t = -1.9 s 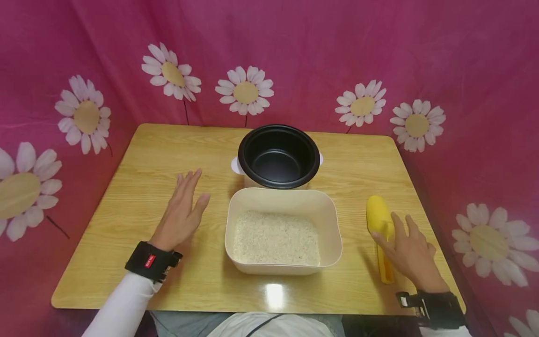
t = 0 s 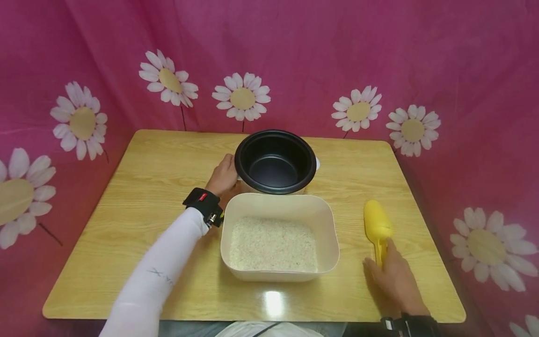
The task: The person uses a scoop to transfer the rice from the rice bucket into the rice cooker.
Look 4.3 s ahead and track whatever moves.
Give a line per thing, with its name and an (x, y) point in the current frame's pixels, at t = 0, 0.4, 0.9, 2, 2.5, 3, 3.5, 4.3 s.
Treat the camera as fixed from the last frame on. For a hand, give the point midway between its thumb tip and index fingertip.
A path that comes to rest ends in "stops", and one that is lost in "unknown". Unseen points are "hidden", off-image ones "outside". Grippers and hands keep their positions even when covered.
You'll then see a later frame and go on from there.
yellow plastic scoop: (379, 227) (378, 228) (377, 227) (373, 222) (365, 209) (360, 205) (351, 206) (326, 202)
right hand: (375, 247) (376, 249) (375, 246) (372, 248) (371, 235) (367, 229) (361, 228) (344, 223)

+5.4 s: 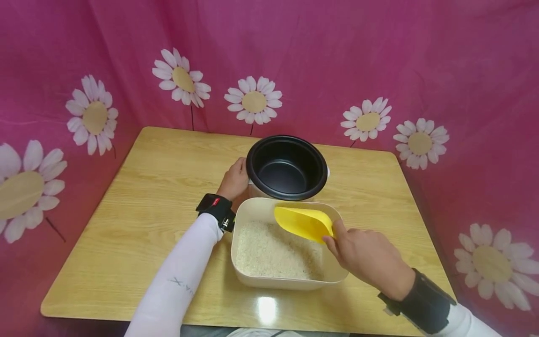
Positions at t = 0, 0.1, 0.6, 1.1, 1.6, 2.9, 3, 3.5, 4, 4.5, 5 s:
yellow plastic scoop: (308, 225) (305, 227) (299, 231) (300, 228) (290, 232) (280, 231) (279, 231) stops
right hand: (331, 235) (330, 238) (326, 243) (322, 241) (313, 242) (303, 240) (302, 239) (297, 235) (293, 237) stops

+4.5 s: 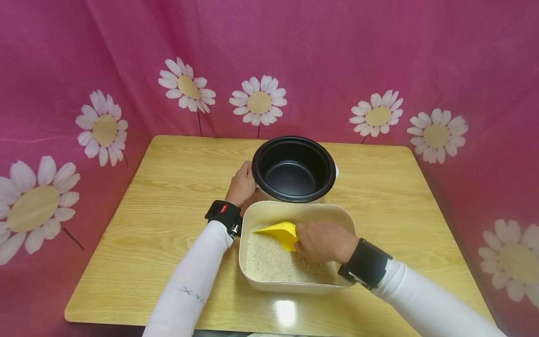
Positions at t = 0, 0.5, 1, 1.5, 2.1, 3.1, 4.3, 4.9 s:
yellow plastic scoop: (283, 234) (284, 235) (284, 235) (285, 235) (284, 237) (283, 240) (282, 245) (279, 246)

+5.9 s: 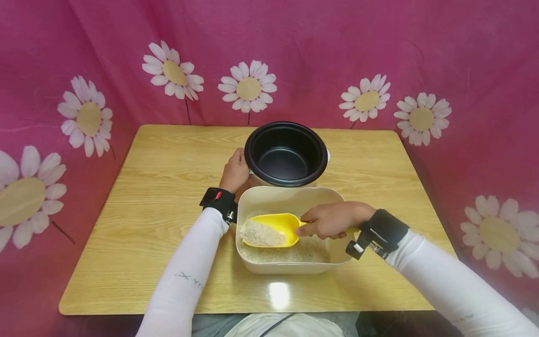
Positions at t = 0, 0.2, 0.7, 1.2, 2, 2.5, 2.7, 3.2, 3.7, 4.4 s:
yellow plastic scoop: (276, 230) (277, 228) (280, 223) (291, 215) (297, 179) (295, 156) (295, 151) (294, 145) (294, 146) (300, 147)
right hand: (301, 233) (302, 231) (308, 229) (318, 227) (319, 202) (312, 181) (310, 176) (310, 169) (308, 169) (318, 167)

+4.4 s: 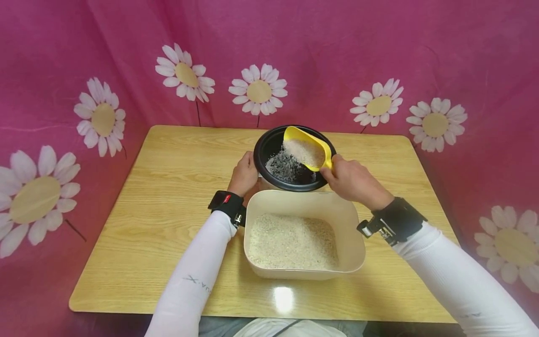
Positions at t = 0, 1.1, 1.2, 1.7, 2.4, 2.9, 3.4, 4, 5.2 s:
yellow plastic scoop: (311, 151) (315, 142) (315, 143) (314, 151) (303, 179) (305, 213) (314, 219) (323, 219) (319, 221)
right hand: (328, 171) (335, 164) (336, 165) (336, 172) (329, 201) (333, 224) (342, 232) (347, 233) (347, 233)

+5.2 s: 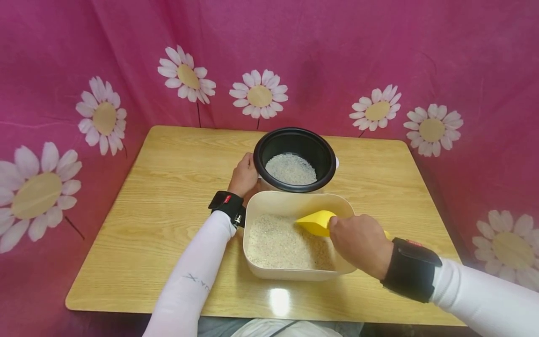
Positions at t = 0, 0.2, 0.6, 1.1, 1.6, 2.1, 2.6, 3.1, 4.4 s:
yellow plastic scoop: (318, 223) (315, 222) (313, 223) (313, 224) (314, 223) (314, 223) (314, 224) (314, 224) (309, 231)
right hand: (345, 234) (341, 232) (335, 233) (334, 231) (336, 231) (335, 231) (335, 232) (334, 233) (327, 240)

